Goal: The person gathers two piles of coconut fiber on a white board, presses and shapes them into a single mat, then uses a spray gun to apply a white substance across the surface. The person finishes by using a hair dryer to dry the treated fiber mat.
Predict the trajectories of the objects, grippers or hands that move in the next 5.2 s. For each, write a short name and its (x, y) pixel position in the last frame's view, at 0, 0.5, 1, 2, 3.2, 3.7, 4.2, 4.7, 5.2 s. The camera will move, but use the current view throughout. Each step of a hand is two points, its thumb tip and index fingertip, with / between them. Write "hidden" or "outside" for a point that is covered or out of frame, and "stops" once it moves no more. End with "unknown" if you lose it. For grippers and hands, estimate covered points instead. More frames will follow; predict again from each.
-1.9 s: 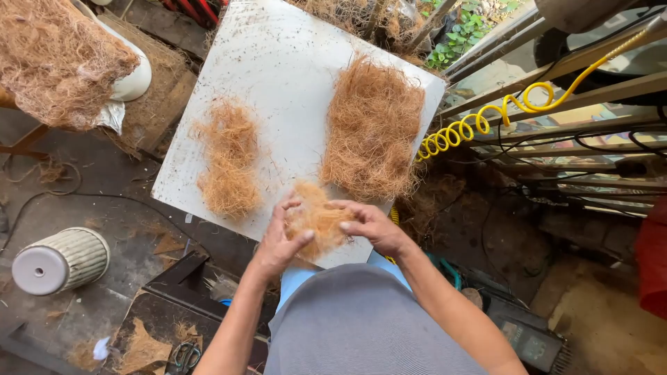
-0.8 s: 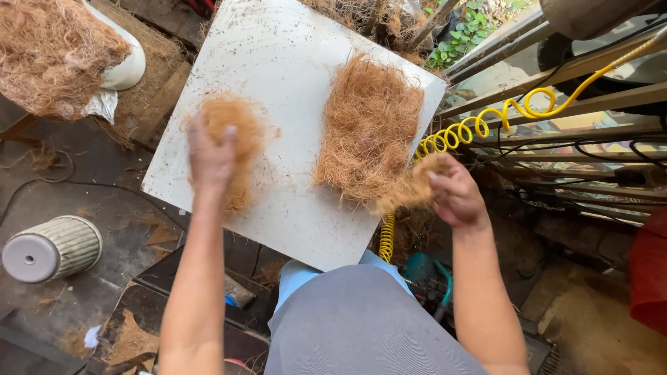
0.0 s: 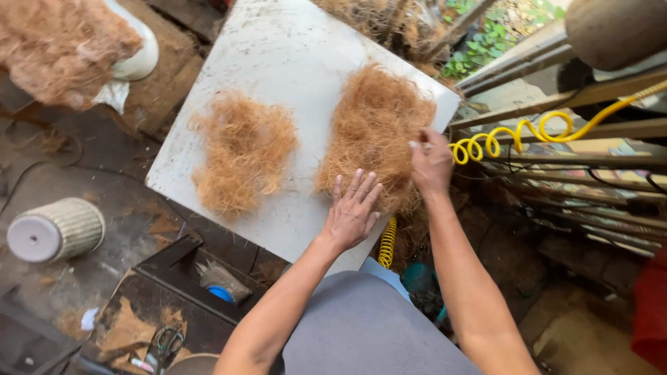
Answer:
tuft of coconut fiber: hidden hidden (295, 160) (412, 150) (406, 109) hidden hidden hidden hidden
left hand: (379, 215)/(379, 185) (265, 168)/(266, 160) (289, 182)/(279, 144) (425, 158)/(411, 128) (374, 102)/(376, 82) (396, 118)/(403, 91) (362, 147)/(343, 113) (363, 143)/(364, 113) (370, 166)/(360, 130)
right hand: (414, 144)/(421, 129) (296, 155)/(279, 144) (312, 149)/(310, 153) (423, 136)/(414, 138) (438, 113)/(441, 109) (418, 112)/(432, 85) (418, 145)/(443, 119) (392, 142)/(411, 114) (395, 126)/(396, 99)

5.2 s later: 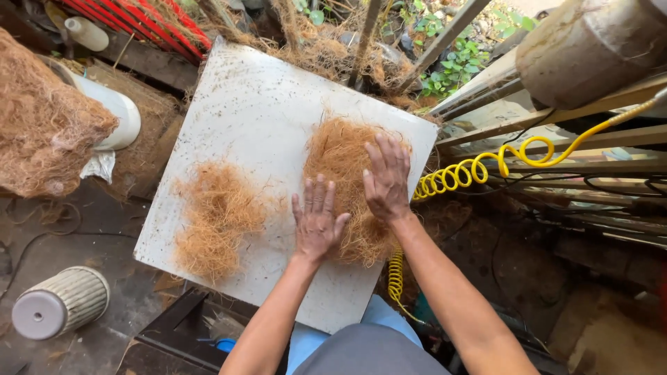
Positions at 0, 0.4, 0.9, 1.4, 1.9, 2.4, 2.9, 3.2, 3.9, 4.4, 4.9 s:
loose pile of coconut fiber: (217, 219) (217, 219) (217, 219) (217, 219) (217, 219) (217, 219) (203, 214) (209, 218) (204, 221) stops
tuft of coconut fiber: hidden hidden hidden hidden hidden hidden hidden (236, 266) (342, 261) (355, 247) (358, 241)
left hand: (351, 215)/(335, 181) (365, 230)/(349, 198) (379, 232)/(372, 196) (372, 235)/(368, 203) (356, 203)/(339, 167) (322, 173)/(297, 145) (222, 250)/(201, 210) (219, 252)/(211, 231) (347, 288)/(327, 243) (316, 236)/(302, 222) (331, 247)/(330, 248)
right hand: (370, 172)/(365, 146) (325, 165)/(322, 138) (379, 159)/(386, 141) (343, 131)/(352, 93) (384, 130)/(393, 112) (410, 177)/(428, 159) (230, 248)/(207, 206) (248, 266)/(246, 266) (352, 263)/(353, 253) (389, 239)/(392, 237) (391, 236)/(391, 234)

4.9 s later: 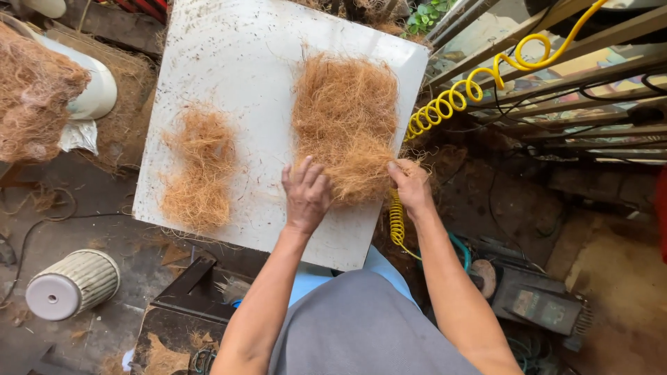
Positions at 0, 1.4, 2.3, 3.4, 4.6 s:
tuft of coconut fiber: (356, 173) (349, 176) (337, 181) hidden hidden
left hand: (330, 181)/(329, 182) (375, 190)/(365, 186) (304, 183)/(290, 172) (339, 186)/(326, 156) (203, 217)/(169, 202)
right hand: (390, 165)/(389, 163) (375, 174)/(378, 169) (363, 172)/(357, 166) (348, 159)/(347, 150) (240, 225)/(221, 184)

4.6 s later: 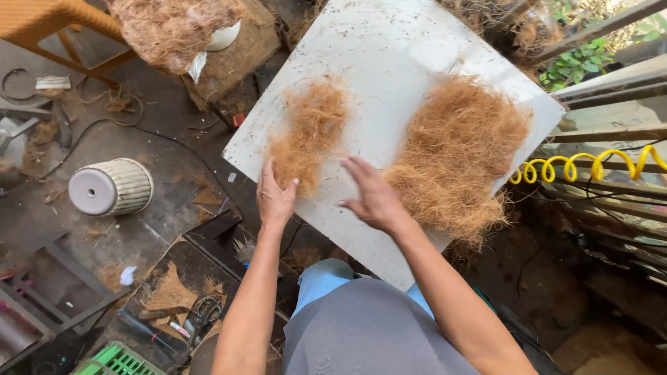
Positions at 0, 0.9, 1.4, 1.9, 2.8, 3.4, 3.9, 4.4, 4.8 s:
loose pile of coconut fiber: (308, 135) (325, 149) (298, 128) (311, 130) (311, 130) (311, 130) (311, 130) (291, 121) (291, 123)
tuft of coconut fiber: hidden (351, 197) (459, 213) (503, 212) (504, 174) hidden hidden hidden hidden
left hand: (296, 183)/(271, 156) (337, 195)/(347, 172) (309, 154)/(307, 137) (508, 232)/(486, 189) (517, 217)/(530, 187) (484, 227)/(489, 192) (422, 217)/(441, 203) (287, 162)/(309, 129) (285, 159)/(307, 134)
right hand: (339, 206)/(340, 162) (359, 201)/(357, 192) (482, 229)/(487, 209) (509, 195)/(507, 188) (518, 139)/(520, 135) (538, 134)/(561, 100) (487, 158)/(508, 132) (325, 177)/(316, 149) (371, 265)/(353, 250)

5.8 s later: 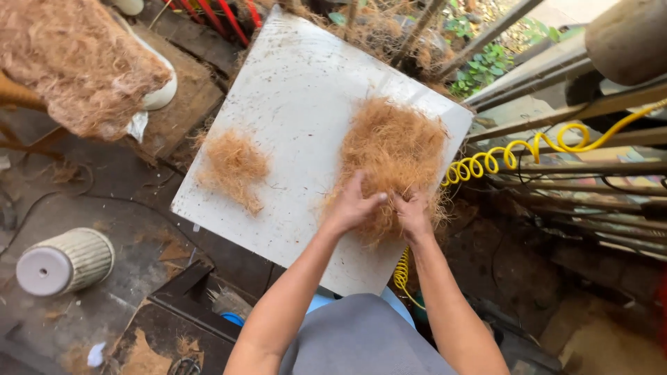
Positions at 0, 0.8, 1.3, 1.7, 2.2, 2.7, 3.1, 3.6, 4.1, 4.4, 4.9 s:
tuft of coconut fiber: (384, 198) (386, 188) (401, 187) hidden hidden hidden hidden hidden hidden hidden hidden
left hand: (391, 197)/(378, 179) (375, 184)/(374, 183) (403, 198)/(399, 163) (393, 191)/(396, 160) (393, 150)/(387, 120) (389, 152)/(365, 114) (382, 156)/(359, 122) (318, 194)/(297, 180) (348, 205)/(332, 165) (390, 180)/(370, 147) (358, 156)/(329, 137)
right hand: (386, 190)/(391, 179) (395, 186)/(405, 177) (409, 188)/(413, 179) (406, 186)/(411, 160) (417, 164)/(444, 126) (424, 127)/(439, 103) (380, 122)/(375, 111) (400, 171)/(406, 146) (366, 161)/(368, 143) (409, 187)/(428, 171) (428, 193)/(450, 180)

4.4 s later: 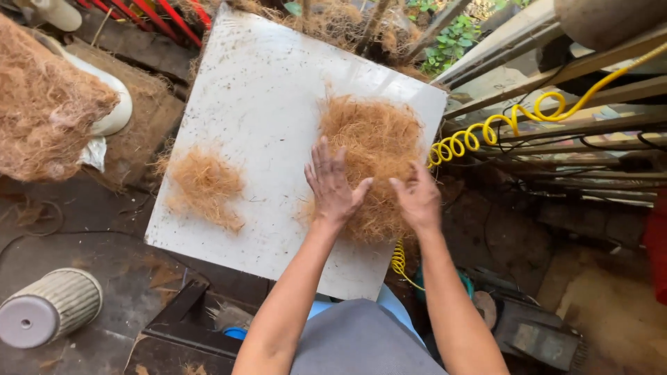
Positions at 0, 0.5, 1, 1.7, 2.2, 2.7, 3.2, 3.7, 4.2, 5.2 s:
loose pile of coconut fiber: (203, 185) (203, 185) (203, 181) (344, 190) (386, 170) (375, 142) (373, 133) (376, 129) hidden hidden
left hand: (372, 178)/(346, 147) (334, 159)/(301, 142) (240, 203)/(211, 193) (326, 188)/(323, 180) (390, 182)/(380, 178) (398, 156)/(381, 137) (351, 128)/(350, 124) (354, 100)/(343, 94) (384, 101)/(365, 85) (402, 139)/(405, 128)
right hand: (392, 181)/(409, 162) (413, 186)/(433, 168) (428, 201)/(461, 180) (343, 199)/(340, 181) (391, 178)/(387, 183) (387, 139)/(385, 135) (413, 108)/(407, 122) (418, 109)/(409, 119) (414, 103)/(405, 121) (405, 139)/(410, 121)

